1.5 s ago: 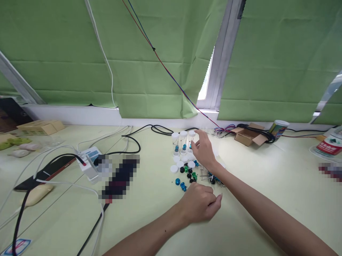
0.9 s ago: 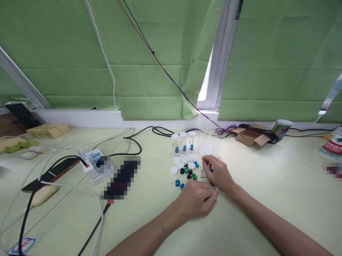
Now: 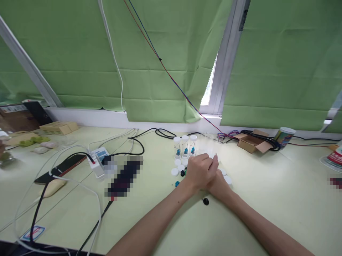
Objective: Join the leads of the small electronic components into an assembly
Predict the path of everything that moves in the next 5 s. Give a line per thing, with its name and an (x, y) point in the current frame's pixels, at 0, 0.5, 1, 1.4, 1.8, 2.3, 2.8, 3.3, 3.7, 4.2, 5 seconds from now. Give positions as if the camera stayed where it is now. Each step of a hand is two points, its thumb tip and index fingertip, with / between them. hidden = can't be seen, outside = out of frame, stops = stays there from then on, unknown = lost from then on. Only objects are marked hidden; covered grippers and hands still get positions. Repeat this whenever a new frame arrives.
left hand: (215, 158)/(209, 172) (188, 163)/(185, 170) (191, 176)/(188, 182) (191, 173)/(188, 180) (188, 162)/(186, 167) (183, 158)/(183, 163) (187, 156)/(187, 160) (191, 161)/(190, 166) (194, 163)/(194, 168) (190, 161)/(191, 167) (194, 165)/(194, 169)

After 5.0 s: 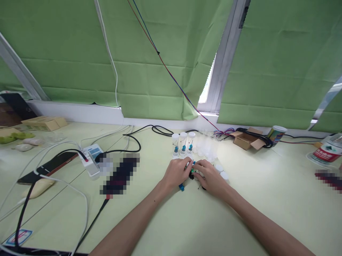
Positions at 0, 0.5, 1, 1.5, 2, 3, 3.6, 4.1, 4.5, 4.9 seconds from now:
small blue component: hidden hidden hidden hidden hidden (196, 164) (193, 161) (189, 156) stops
left hand: (192, 162)/(192, 166) (185, 160)/(190, 156) (184, 161)/(190, 162) (183, 159)/(191, 160) (183, 159)/(190, 157) (195, 167)/(199, 162) (193, 164)/(197, 158) (190, 160)/(192, 153) stops
right hand: (196, 173)/(190, 169) (196, 175)/(191, 172) (196, 175)/(191, 172) (192, 174)/(188, 172) (188, 177)/(184, 180) (199, 164)/(199, 159) (205, 158)/(204, 157) (205, 162)/(206, 166) (207, 166)/(205, 168) (206, 165)/(203, 166)

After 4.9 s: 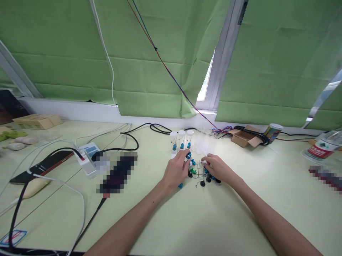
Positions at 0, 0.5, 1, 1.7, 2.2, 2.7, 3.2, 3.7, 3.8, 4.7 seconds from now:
small blue component: (189, 156) (190, 157) (190, 157) (190, 158) (192, 162) (193, 165) (195, 167) stops
left hand: (189, 160)/(191, 152) (190, 161)/(192, 154) (191, 161)/(193, 154) (191, 162)/(193, 155) (192, 165)/(195, 159) (194, 170)/(198, 165) (196, 172)/(200, 167) (198, 171)/(200, 167) stops
right hand: (204, 163)/(201, 164) (203, 164)/(202, 166) (203, 161)/(204, 163) (204, 155)/(206, 158) (206, 154)/(207, 157) stops

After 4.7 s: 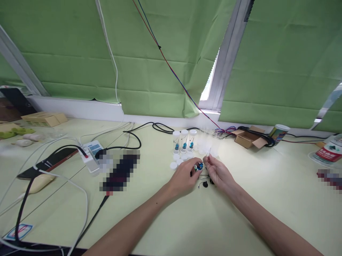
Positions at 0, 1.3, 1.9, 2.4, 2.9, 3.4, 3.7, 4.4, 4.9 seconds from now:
small blue component: (199, 166) (198, 167) (199, 167) (198, 168) (197, 170) (191, 162) (190, 161) (188, 156) (189, 156)
thin metal lead: (208, 154) (206, 155) (204, 155) (201, 156) (201, 156) (192, 152) (190, 152) stops
left hand: (201, 170)/(204, 167) (201, 170)/(203, 167) (201, 171)/(203, 167) (205, 166)/(203, 167) (202, 162)/(201, 168) (195, 154)/(194, 159) (192, 153)/(192, 158) (192, 156)/(191, 154) (194, 157)/(192, 155)
right hand: (208, 154)/(211, 155) (207, 155)/(208, 157) (206, 155)/(208, 158) (205, 155)/(207, 158) (205, 155)/(206, 159) (207, 154)/(207, 156) (201, 160)/(200, 163) (191, 178)/(189, 181) (191, 176)/(190, 181)

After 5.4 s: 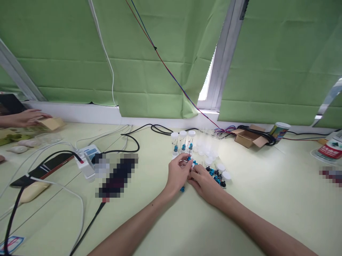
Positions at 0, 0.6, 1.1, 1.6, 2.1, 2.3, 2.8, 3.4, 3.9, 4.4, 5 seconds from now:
small blue component: (189, 159) (188, 157) (188, 158) (188, 157) (186, 157) (186, 157) (191, 161) (198, 164) (200, 165) (196, 169) (196, 170)
thin metal lead: (190, 151) (189, 151) (189, 151) (188, 150) (187, 150) (187, 149) (192, 154) (198, 155) (200, 154) (199, 155) (197, 160)
left hand: (194, 160)/(192, 157) (193, 158)/(192, 156) (193, 159)/(192, 157) (193, 159)/(191, 156) (191, 158)/(190, 156) (191, 157)/(190, 156) (197, 162)/(194, 160) (204, 166)/(203, 164) (203, 165)/(205, 163) (200, 160)/(202, 166) (202, 162)/(199, 170)
right hand: (190, 179)/(190, 183) (193, 176)/(190, 180) (190, 179)/(188, 182) (189, 177)/(187, 181) (194, 173)/(192, 176) (196, 169)/(195, 173) (202, 163)/(202, 168) (203, 161)/(203, 169) stops

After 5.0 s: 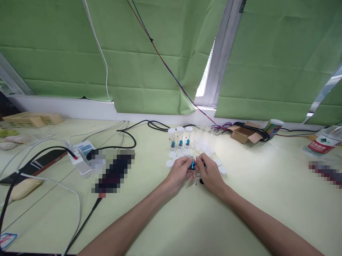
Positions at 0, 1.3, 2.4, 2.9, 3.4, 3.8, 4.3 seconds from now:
small blue component: (192, 166) (193, 167) (193, 167) (189, 161) (186, 158) stops
left hand: (198, 158)/(195, 166) (196, 159)/(196, 168) (195, 160)/(195, 165) (190, 152)/(191, 158) (188, 150)/(188, 157) stops

